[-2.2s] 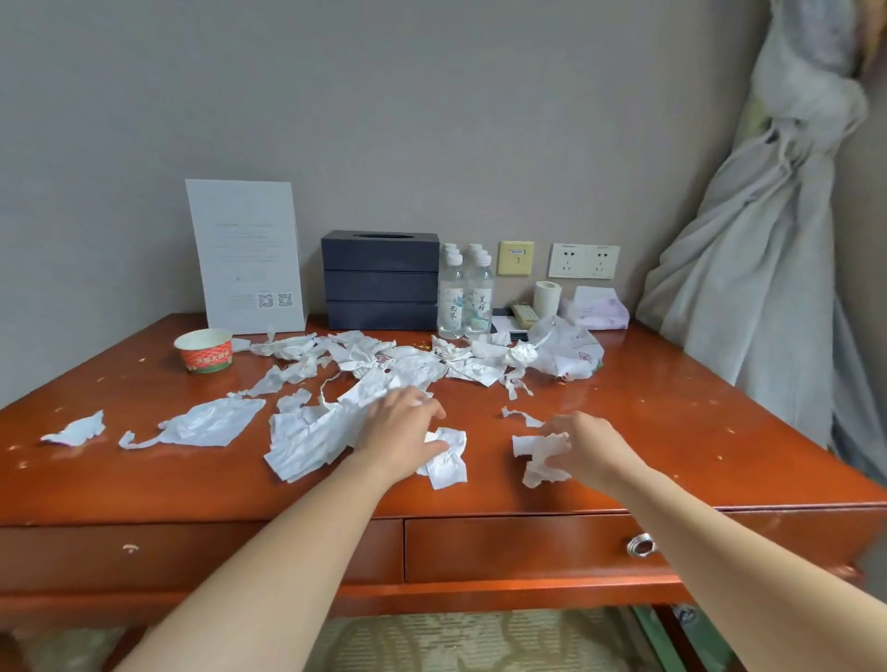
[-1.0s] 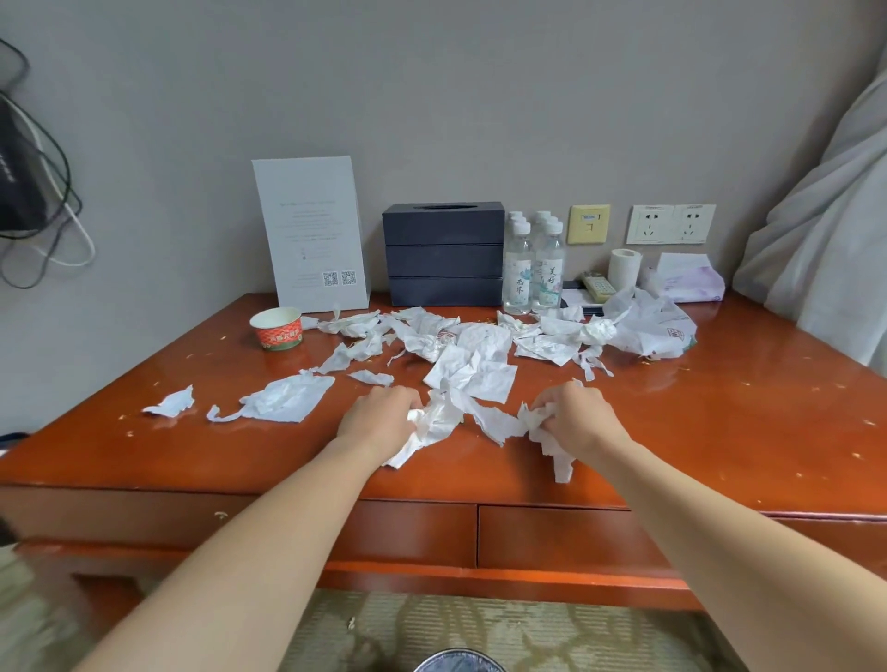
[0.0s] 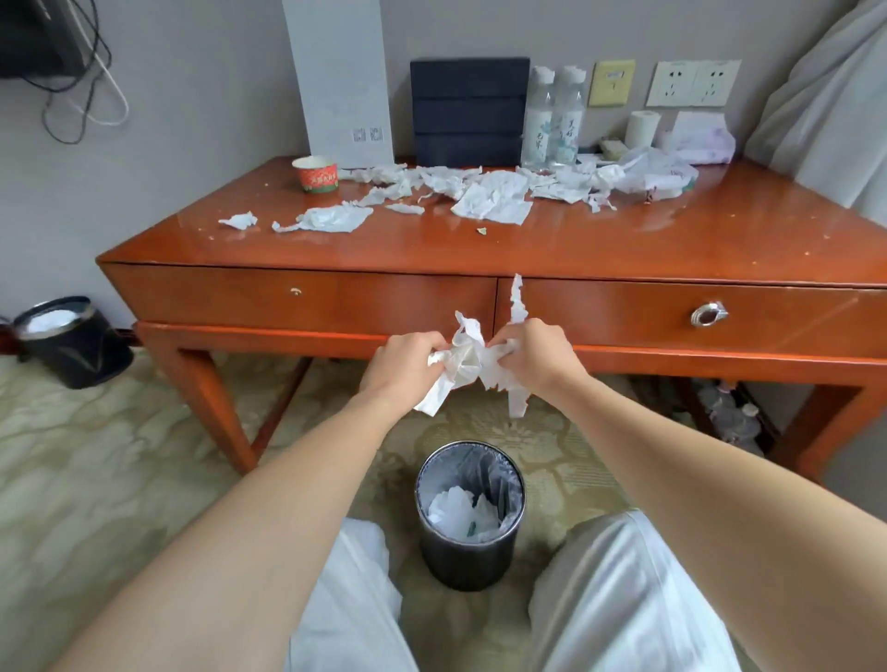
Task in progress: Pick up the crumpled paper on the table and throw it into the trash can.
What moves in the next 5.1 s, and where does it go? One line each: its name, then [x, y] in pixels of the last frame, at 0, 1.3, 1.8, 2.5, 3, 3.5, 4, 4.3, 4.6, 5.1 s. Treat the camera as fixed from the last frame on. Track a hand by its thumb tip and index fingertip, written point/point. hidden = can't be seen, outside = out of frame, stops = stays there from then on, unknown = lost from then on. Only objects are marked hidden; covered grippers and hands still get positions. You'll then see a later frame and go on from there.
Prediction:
crumpled white tissue: [455, 363] [449, 470] [437, 488] hidden hidden hidden hidden hidden hidden hidden
torn white tissue: [507, 367] [473, 474] [461, 496] hidden hidden hidden hidden hidden hidden hidden
white tissue with twisted tail: [330, 219] [330, 219] [330, 219] [330, 219] [338, 218] [339, 220] [350, 222] [372, 232] [403, 238] [454, 305]
small white tissue piece: [240, 220] [240, 220] [240, 220] [240, 220] [251, 213] [287, 209] hidden hidden hidden hidden
twisted white tissue: [381, 195] [381, 195] [381, 195] [381, 195] [378, 190] [375, 199] [389, 216] [417, 223] [450, 229] [498, 296]
left hand: [441, 360]/[449, 351] [454, 476]/[445, 459] [399, 422]/[393, 393] [253, 224]/[231, 202] [326, 199]/[294, 196] [328, 202]/[291, 206] [336, 221]/[338, 223] [358, 227]/[361, 218] [394, 229]/[397, 229] [451, 298]/[447, 291]
right hand: [517, 351]/[486, 348] [476, 471]/[470, 462] [425, 419]/[417, 412] [350, 219]/[347, 207] [384, 201]/[379, 176] [382, 200]/[376, 209] [403, 219]/[398, 223] [438, 217]/[429, 225] [477, 218]/[464, 226] [525, 290]/[509, 297]

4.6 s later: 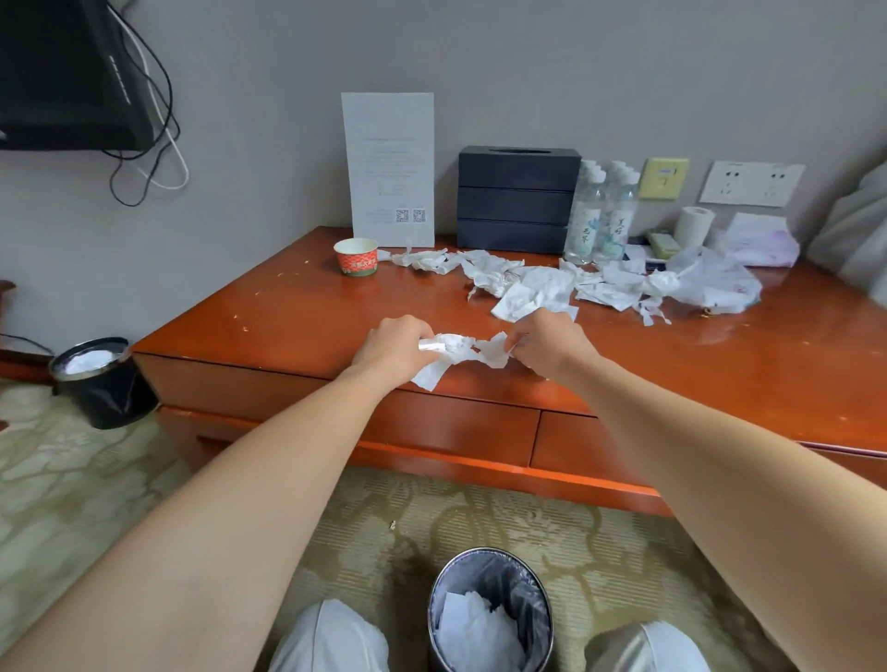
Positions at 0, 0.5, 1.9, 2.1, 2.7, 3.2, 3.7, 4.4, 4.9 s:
white tissue with twisted tail: [441, 355] [493, 447] [483, 637] [483, 637] [483, 637] [483, 637] hidden hidden hidden
twisted white tissue: [492, 351] [545, 451] [511, 615] hidden hidden hidden hidden hidden hidden
crumpled white tissue wad: hidden hidden hidden hidden hidden [496, 287] [500, 277] [478, 299] [484, 315]
flat white tissue sheet: [532, 299] [532, 299] [532, 299] [532, 299] [532, 299] [532, 299] [527, 306] [545, 291] [532, 331]
left hand: [432, 348]/[435, 344] [490, 443]/[486, 429] [492, 604]/[473, 569] [485, 590]/[471, 558] [486, 536]/[475, 497] [484, 368]/[480, 368] [485, 286]/[492, 269] [465, 305]/[467, 304] [472, 316]/[486, 300]
right hand: [522, 342]/[507, 347] [575, 444]/[556, 446] [517, 593]/[512, 566] [516, 587]/[506, 574] [530, 534]/[514, 523] [568, 398]/[562, 396] [519, 344]/[537, 312] [564, 304]/[565, 307] [543, 331]/[522, 321]

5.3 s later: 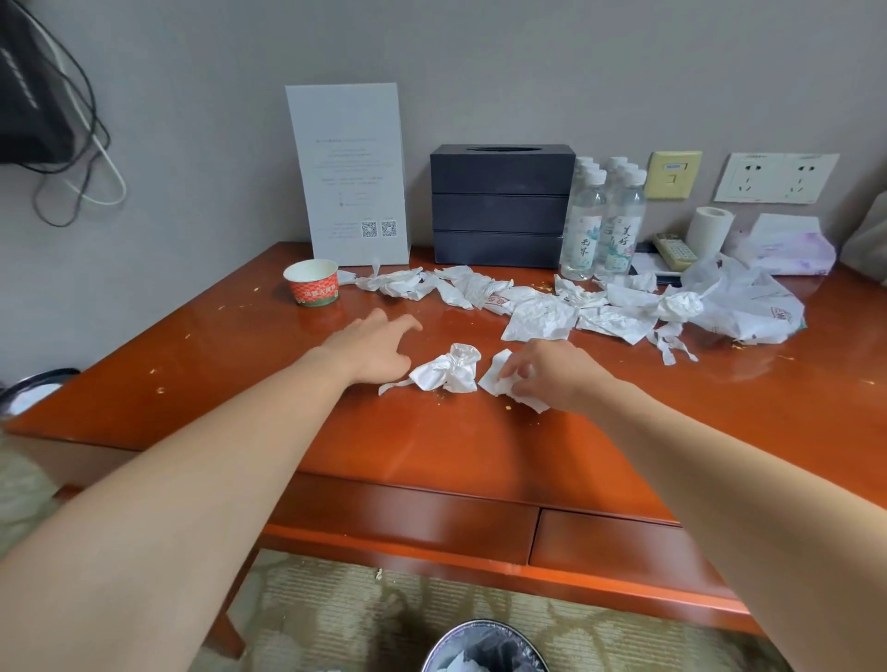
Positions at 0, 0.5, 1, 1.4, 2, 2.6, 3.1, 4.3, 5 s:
crumpled white tissue wad: [448, 370] [461, 368] [447, 383] [435, 386] [428, 383] [460, 475] [469, 637] outside outside
flat white tissue sheet: [507, 381] [532, 385] [550, 399] [542, 398] [528, 382] [565, 479] [545, 639] outside outside
left hand: [401, 360]/[425, 327] [455, 372]/[461, 352] [431, 379]/[448, 368] [421, 392]/[430, 367] [417, 397]/[420, 372] [448, 504]/[451, 472] outside/[460, 642] outside/[463, 667] outside/[490, 671]
right hand: [513, 384]/[498, 375] [542, 383]/[527, 381] [558, 397]/[555, 387] [533, 392]/[534, 384] [526, 378]/[539, 382] [558, 481]/[581, 510] [534, 658]/outside outside outside

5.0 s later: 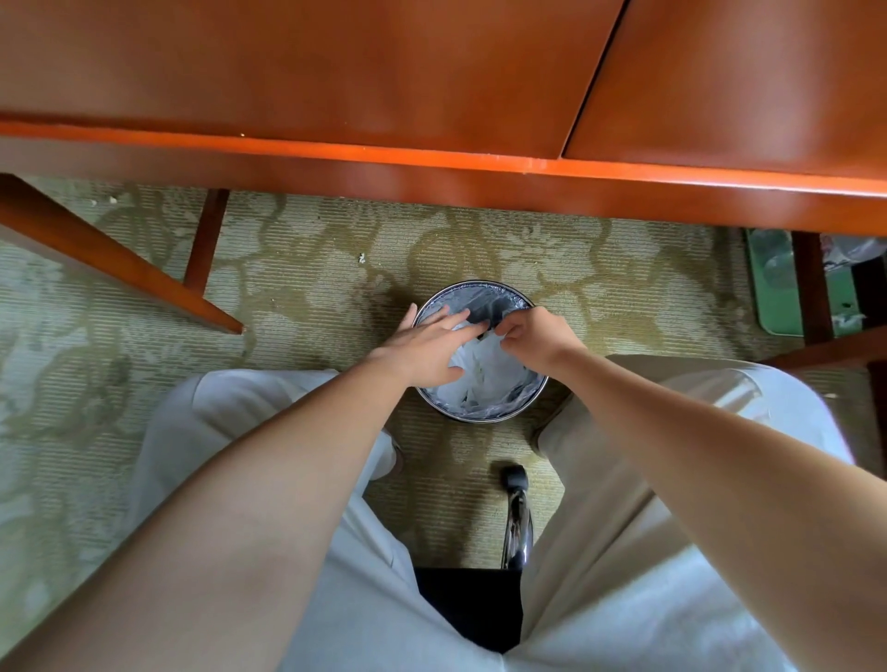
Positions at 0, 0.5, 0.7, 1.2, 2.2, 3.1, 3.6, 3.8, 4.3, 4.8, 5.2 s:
crumpled white printed paper: outside outside outside outside outside outside outside outside outside [559, 189] [507, 282]
wrinkled white tissue: outside outside outside outside outside outside outside outside outside [685, 332] [573, 344]
left hand: [460, 367]/[483, 319] [461, 360]/[476, 293] [459, 361]/[475, 280] [459, 251]/[511, 60] outside outside outside unknown
right hand: [510, 335]/[492, 330] [514, 334]/[498, 321] [525, 336]/[505, 311] [630, 231]/[611, 134] outside outside unknown

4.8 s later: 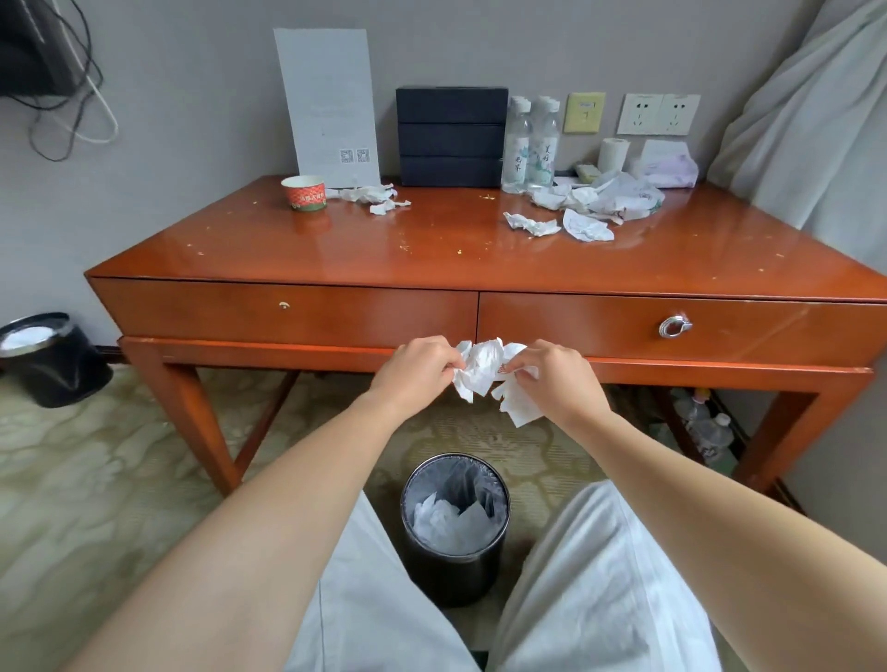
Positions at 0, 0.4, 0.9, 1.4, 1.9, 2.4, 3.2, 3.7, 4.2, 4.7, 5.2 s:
red paper cup: [304, 193] [304, 193] [304, 193] [304, 193] [304, 193] [304, 193] [304, 193] [304, 193] [308, 186] [318, 188] [348, 207]
crumpled white printed paper: [477, 366] [466, 431] [460, 494] [433, 505] [442, 515] [442, 515] hidden hidden hidden hidden hidden
wrinkled white tissue: [518, 396] [500, 447] [484, 488] [474, 519] [458, 519] [458, 519] [458, 519] hidden hidden hidden hidden
ragged white tissue: [366, 194] [366, 194] [366, 194] [366, 194] [366, 194] [366, 194] [366, 194] [366, 194] [362, 193] [376, 184] [421, 194]
small white tissue scrap: hidden hidden hidden hidden hidden hidden hidden hidden hidden [359, 192] [373, 215]
left hand: [445, 362]/[461, 364] [440, 426]/[452, 426] [437, 474]/[447, 477] [433, 516]/[443, 490] [436, 507]/[440, 478] [422, 476]/[424, 437] [293, 293]/[292, 253] [297, 195]/[278, 156] [326, 201]/[287, 162] [334, 204]/[299, 177] [368, 232]/[328, 194]
right hand: [528, 365]/[502, 370] [506, 419]/[488, 422] [489, 460]/[471, 463] [480, 479]/[464, 471] [474, 478]/[463, 468] [453, 460]/[443, 441] [363, 280]/[350, 261] [393, 200]/[373, 177] [364, 206]/[366, 193] [389, 186]/[379, 181] [442, 198]/[423, 190]

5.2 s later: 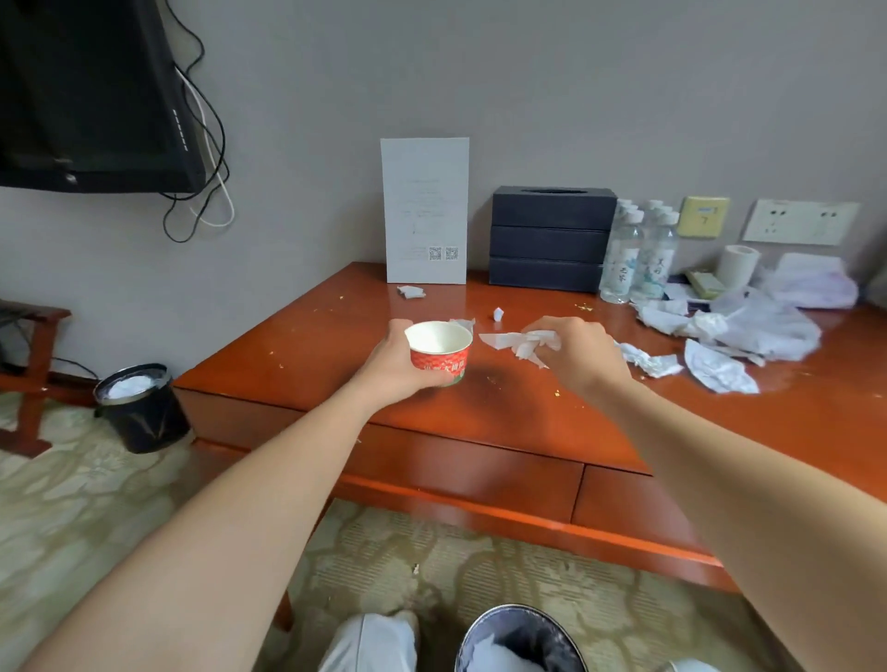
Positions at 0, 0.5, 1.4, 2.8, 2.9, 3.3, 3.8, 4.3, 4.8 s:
red paper cup: [438, 351] [507, 523] [504, 642] outside outside outside hidden hidden hidden
ragged white tissue: [524, 344] [622, 546] [557, 649] outside outside outside hidden hidden hidden
small white tissue scrap: [463, 324] [463, 324] [463, 324] [463, 324] [463, 324] [463, 324] [469, 332] [453, 331] [412, 289]
crumpled white tissue strip: [650, 362] [650, 362] [650, 362] [650, 362] [650, 362] [650, 362] [630, 357] [551, 315] [490, 313]
left hand: [456, 378]/[417, 326] [527, 553]/[473, 441] outside/[485, 609] [514, 624]/[499, 514] [518, 606]/[506, 496] [527, 462]/[516, 387] [469, 335]/[477, 312] [445, 317]/[455, 318] [426, 294]/[426, 290]
right hand: [546, 345]/[524, 331] [638, 525]/[604, 499] [561, 659]/[550, 632] [564, 590]/[559, 546] [573, 571]/[569, 527] [641, 460]/[630, 421] [644, 364]/[640, 340] [572, 312]/[555, 308] [480, 307]/[485, 304]

